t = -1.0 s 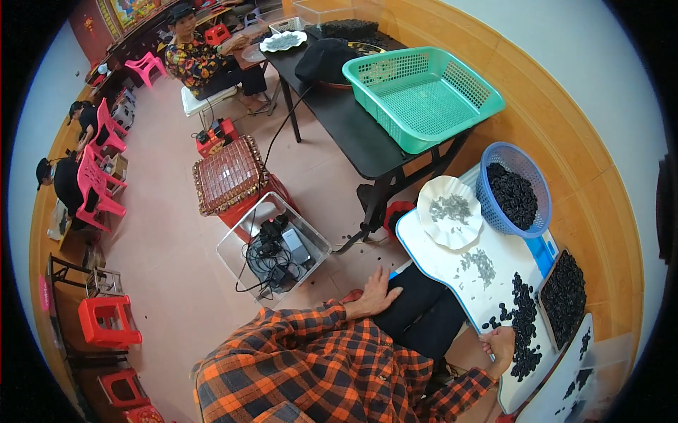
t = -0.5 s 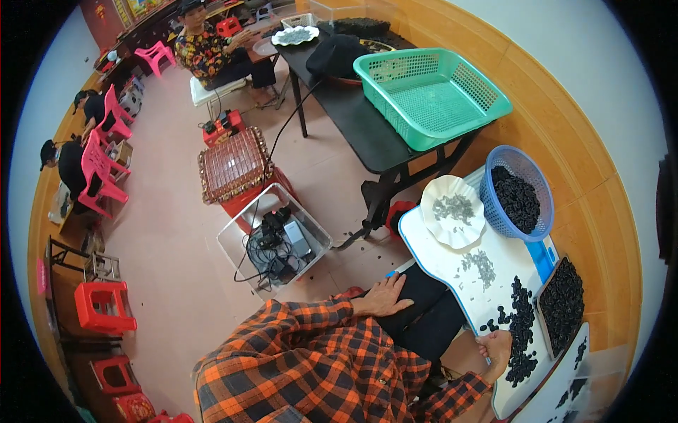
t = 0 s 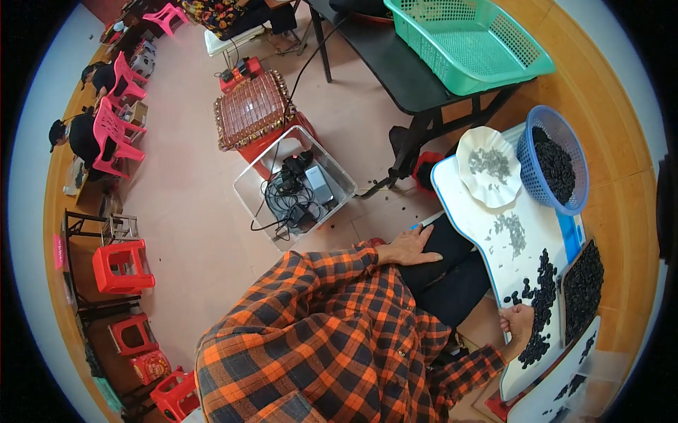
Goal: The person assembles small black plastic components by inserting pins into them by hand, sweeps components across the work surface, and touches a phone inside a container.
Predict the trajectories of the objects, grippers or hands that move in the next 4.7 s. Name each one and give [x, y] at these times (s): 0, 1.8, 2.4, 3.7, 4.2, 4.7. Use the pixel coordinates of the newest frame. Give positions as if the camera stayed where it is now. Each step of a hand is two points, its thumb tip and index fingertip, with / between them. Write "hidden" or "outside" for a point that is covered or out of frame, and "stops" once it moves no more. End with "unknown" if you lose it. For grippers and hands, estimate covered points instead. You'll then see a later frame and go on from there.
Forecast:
right hand: [502, 311]/[504, 315] [497, 317]/[501, 321] [499, 314]/[503, 319] [499, 314]/[501, 320] [493, 312]/[496, 318] [514, 286]/[516, 286]

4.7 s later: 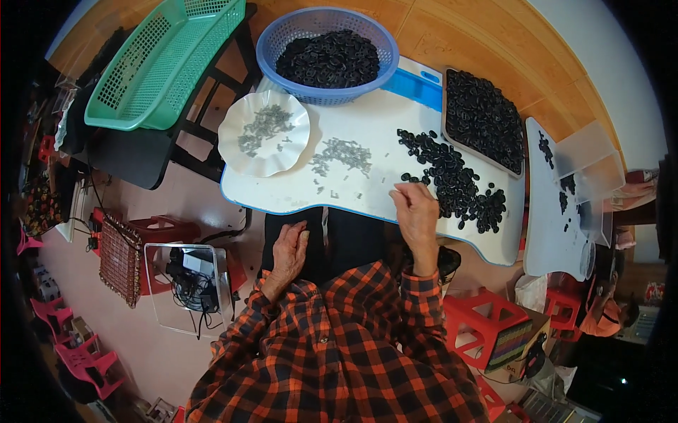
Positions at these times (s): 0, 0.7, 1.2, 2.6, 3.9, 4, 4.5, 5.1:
left hand: [306, 233]/[304, 223] [307, 236]/[306, 226] [328, 243]/[333, 238] [289, 244]/[292, 246] [212, 258]/[205, 263] [214, 256]/[203, 264] [219, 256]/[205, 264] [218, 258]/[208, 267]
right hand: [398, 192]/[401, 189] [387, 185]/[388, 181] [339, 236]/[342, 226] [391, 168]/[391, 159] [407, 154]/[411, 145] [395, 158]/[399, 148] [284, 250]/[283, 247] [279, 245]/[280, 241]

